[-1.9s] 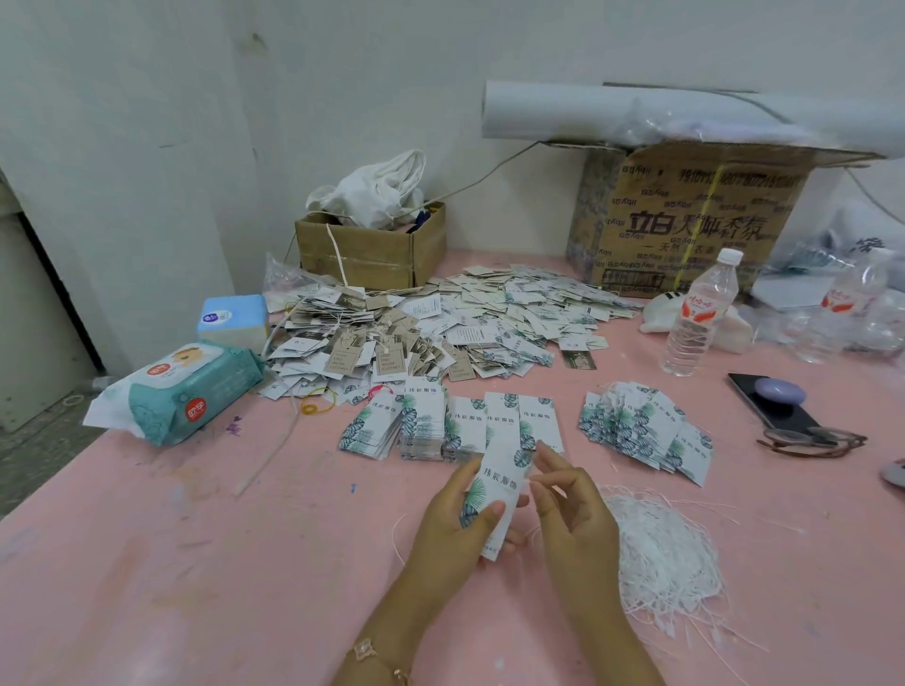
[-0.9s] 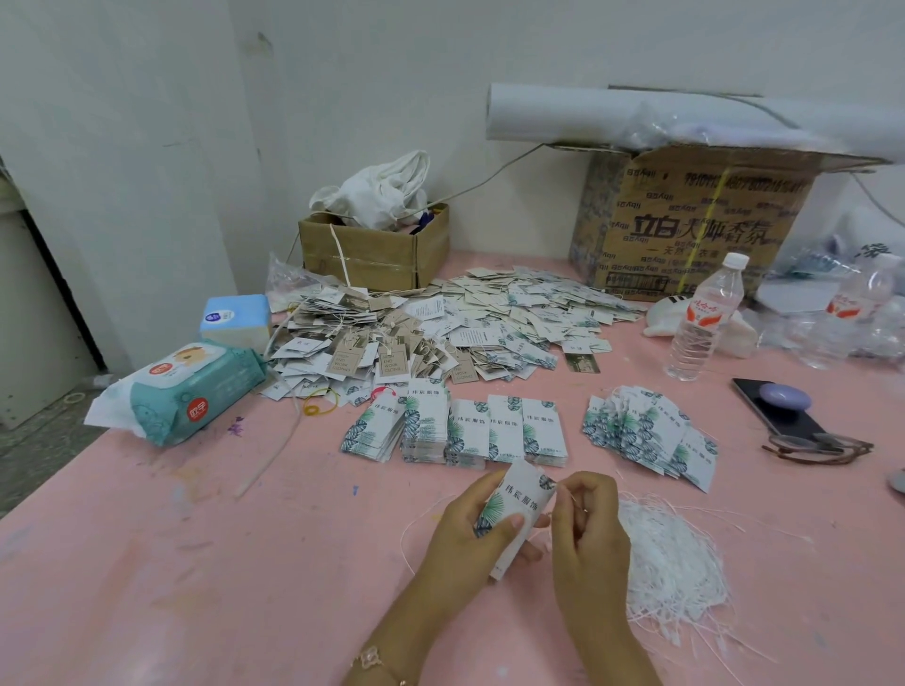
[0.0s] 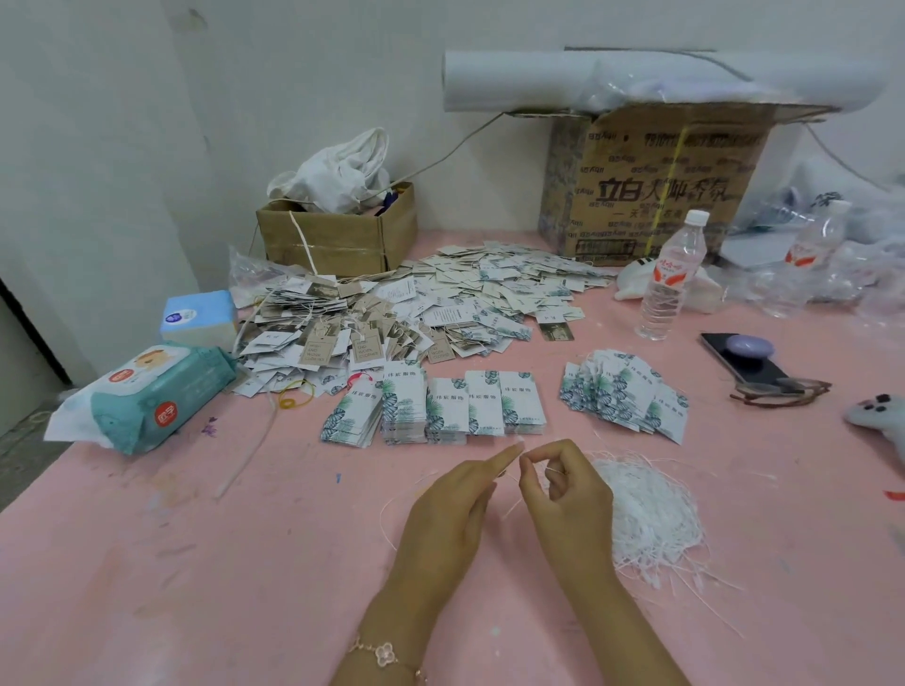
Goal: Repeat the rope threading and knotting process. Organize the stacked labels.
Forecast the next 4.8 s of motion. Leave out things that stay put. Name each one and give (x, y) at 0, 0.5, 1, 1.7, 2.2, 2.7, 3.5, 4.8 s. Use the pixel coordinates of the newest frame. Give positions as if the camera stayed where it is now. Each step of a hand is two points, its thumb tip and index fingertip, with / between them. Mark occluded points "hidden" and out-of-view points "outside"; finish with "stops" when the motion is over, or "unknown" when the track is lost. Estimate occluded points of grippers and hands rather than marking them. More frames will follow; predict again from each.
white and green paper label: (506, 464) (499, 477) (488, 505) (476, 499) (460, 488) (485, 495) (497, 511) (495, 512)
thin white string: (522, 455) (528, 453) (516, 456) (501, 461) (492, 460) (484, 452) (497, 470) (490, 463)
left hand: (487, 487)/(523, 439) (506, 485)/(516, 440) (481, 471)/(504, 464) (445, 461)/(455, 461) (403, 447)/(411, 450) (423, 448)/(433, 450) (491, 473)/(497, 468) (483, 468)/(486, 466)
right hand: (521, 465)/(526, 470) (524, 452)/(518, 442) (509, 458)/(506, 465) (525, 453)/(511, 447) (530, 460)/(523, 447) (515, 461)/(521, 449) (499, 466)/(506, 469) (498, 465)/(498, 461)

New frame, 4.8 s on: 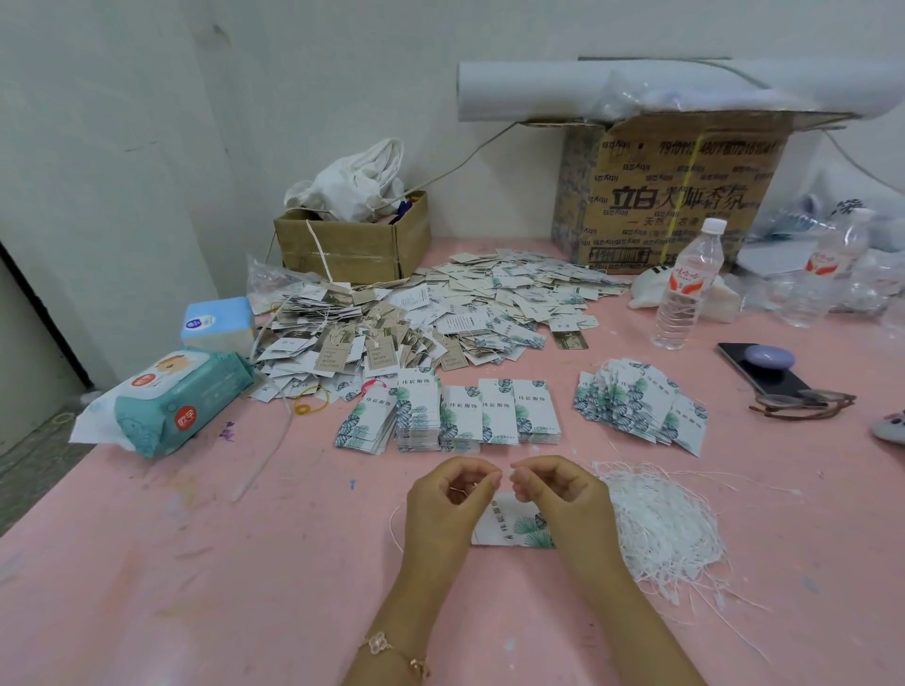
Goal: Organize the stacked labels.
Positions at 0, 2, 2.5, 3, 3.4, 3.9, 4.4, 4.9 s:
white and green paper label: (509, 522) (474, 489) (520, 441) (640, 382) (632, 386) hidden hidden hidden
white and green paper label: hidden (534, 406) (534, 406) (534, 406) (534, 406) (534, 406) (534, 411) (418, 445)
right hand: (512, 474)/(513, 470) (504, 497)/(496, 484) (544, 458)/(544, 457) (653, 383)/(659, 386) (600, 404)/(600, 376) (532, 442)/(525, 394) (570, 437)/(554, 404) (446, 471)/(441, 467)

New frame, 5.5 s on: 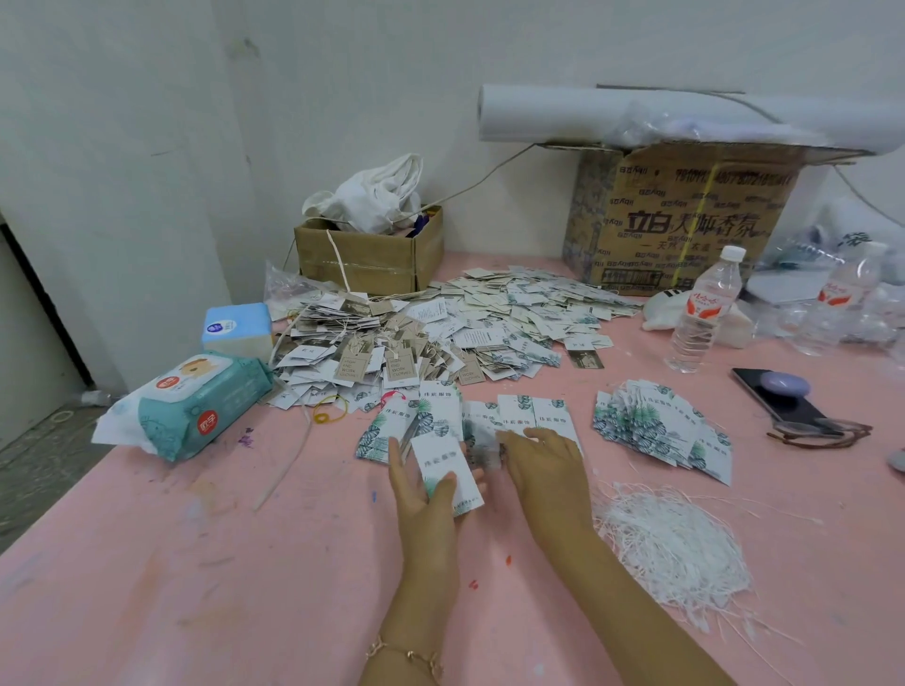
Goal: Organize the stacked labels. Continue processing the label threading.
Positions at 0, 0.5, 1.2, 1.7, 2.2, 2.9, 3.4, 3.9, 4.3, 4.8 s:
white and green paper label: (447, 471) (481, 476) (488, 474) (502, 477) (509, 480) (439, 467) (430, 467) (431, 466) (401, 471) (480, 466)
thin white string: hidden hidden (564, 510) (541, 488) (533, 504) (503, 470) (516, 475) (478, 477) (454, 500) (522, 492)
left hand: (454, 478)/(408, 431) (486, 480)/(496, 472) (486, 488)/(521, 471) (525, 497)/(534, 481) (537, 503)/(541, 505) (448, 457)/(459, 449) (438, 460)/(444, 447) (432, 460)/(441, 454) (407, 466)/(407, 452) (497, 475)/(503, 483)
right hand: (514, 478)/(504, 452) (504, 505)/(501, 493) (569, 494)/(567, 499) (553, 482)/(550, 487) (526, 510)/(529, 472) (563, 489)/(549, 506) (601, 485)/(592, 498) (532, 512)/(551, 515) (591, 483)/(565, 490) (575, 488)/(553, 464)

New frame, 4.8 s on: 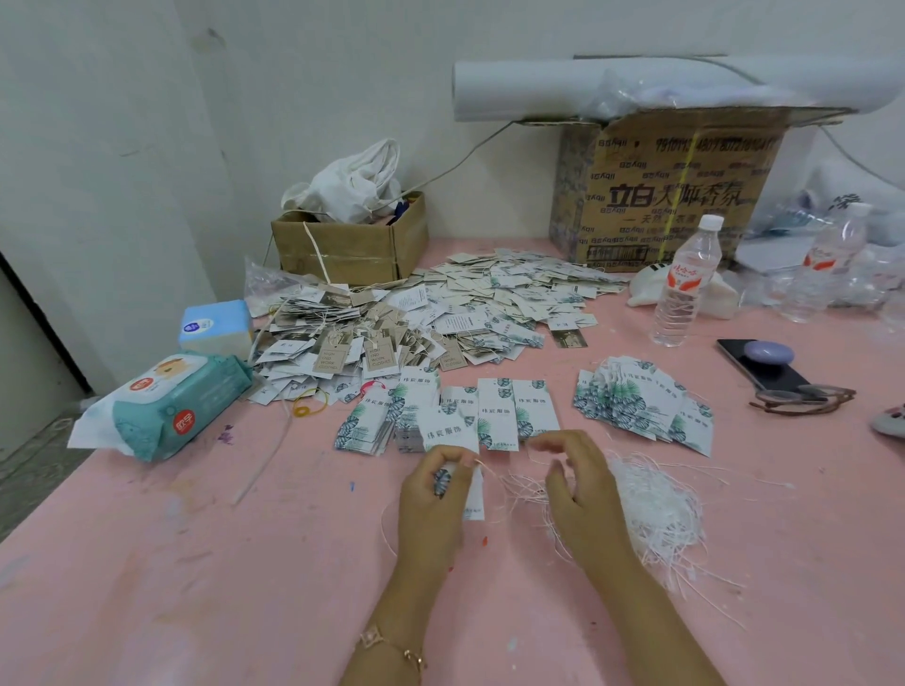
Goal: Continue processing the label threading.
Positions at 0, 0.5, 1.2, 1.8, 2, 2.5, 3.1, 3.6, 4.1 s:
white and green paper label: (451, 450) (475, 455) (501, 486) (494, 487) (494, 483) (506, 464) (514, 468) (495, 478) (500, 482)
thin white string: (495, 474) (503, 474) (533, 450) (527, 453) (551, 438) (527, 455) (532, 454) (541, 442) (526, 454)
left hand: (470, 458)/(475, 466) (493, 466)/(501, 477) (508, 487)/(509, 453) (494, 496)/(503, 438) (495, 494)/(501, 433) (498, 481)/(521, 433) (506, 485)/(536, 441) (496, 479)/(501, 438) (502, 482)/(508, 440)
right hand: (548, 467)/(524, 445) (503, 474)/(506, 476) (540, 450)/(532, 450) (531, 456)/(523, 455) (557, 438)/(554, 451) (527, 458)/(527, 473) (529, 459)/(529, 471) (545, 443)/(542, 448) (524, 462)/(518, 458)

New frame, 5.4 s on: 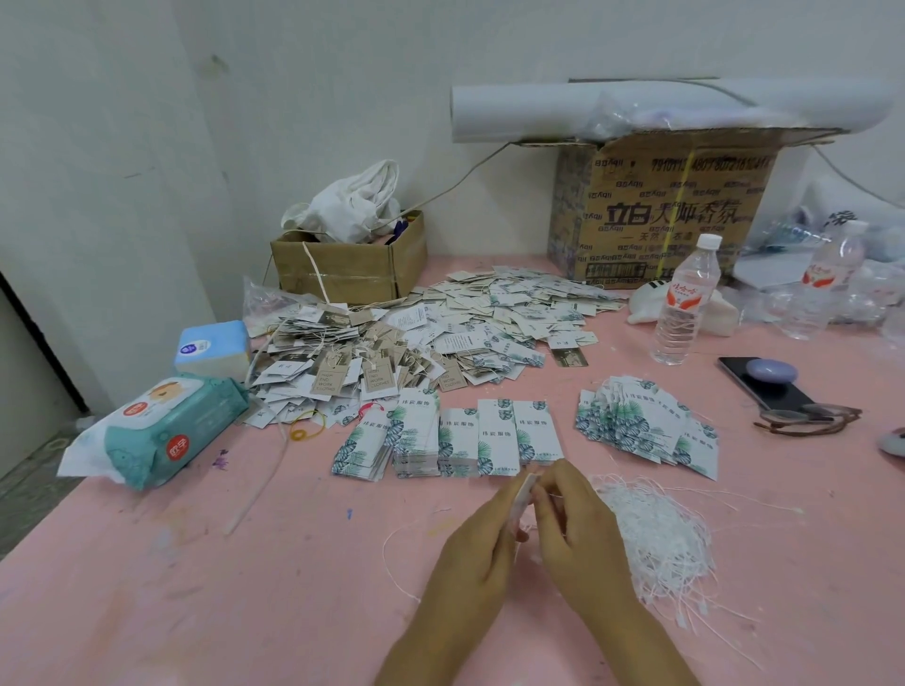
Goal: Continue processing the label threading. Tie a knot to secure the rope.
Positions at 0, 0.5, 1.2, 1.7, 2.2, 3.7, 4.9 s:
white and green paper label: (519, 505) (514, 501) (504, 501) (481, 501) (502, 508) (510, 497) (508, 501)
left hand: (517, 516)/(540, 466) (507, 515)/(532, 466) (504, 505)/(520, 462) (495, 499)/(504, 474) (510, 512)/(517, 477) (511, 505)/(528, 466) (511, 506)/(527, 464)
right hand: (537, 487)/(536, 503) (524, 487)/(536, 505) (540, 471)/(541, 473) (522, 483)/(518, 474) (534, 475)/(535, 469) (529, 481)/(534, 483) (524, 488)/(529, 489)

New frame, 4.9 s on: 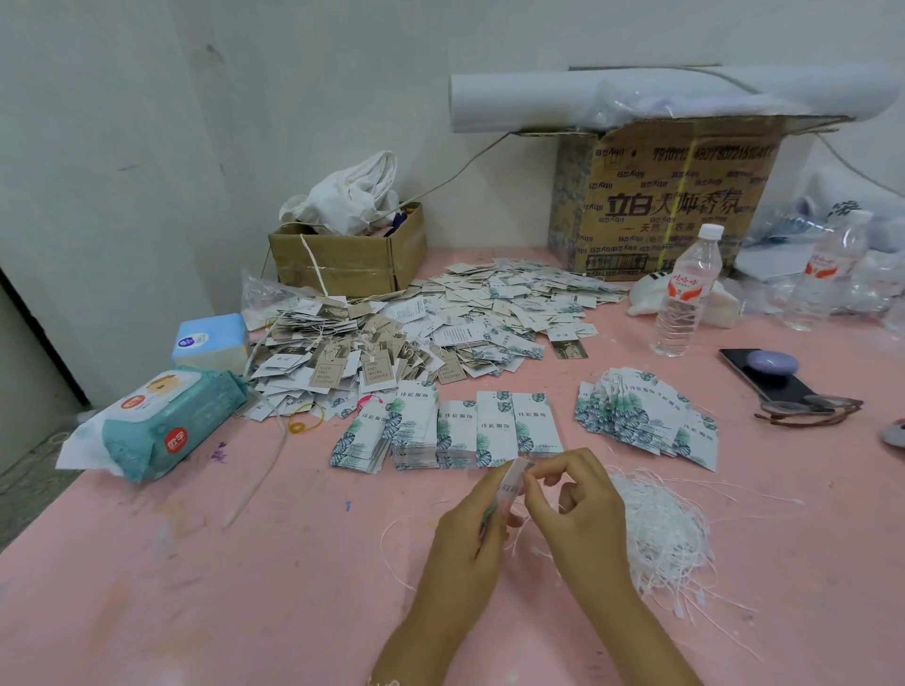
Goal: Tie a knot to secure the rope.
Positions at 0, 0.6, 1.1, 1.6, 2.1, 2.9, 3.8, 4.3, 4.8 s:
white and green paper label: (506, 492) (505, 498) (493, 495) (505, 510) (506, 491) (510, 488) (513, 499) (506, 542) (499, 547)
left hand: (509, 498)/(525, 456) (511, 497)/(522, 453) (501, 490)/(495, 443) (514, 502)/(525, 459) (511, 500)/(532, 461) (510, 499)/(535, 461) (524, 507)/(531, 458) (507, 504)/(522, 481) (498, 496)/(505, 491)
right hand: (522, 479)/(527, 480) (525, 475)/(531, 476) (517, 483)/(522, 482) (523, 484)/(521, 481) (523, 482)/(528, 482) (521, 483)/(526, 485) (525, 476)/(512, 480) (508, 490)/(501, 490) (503, 491)/(507, 492)

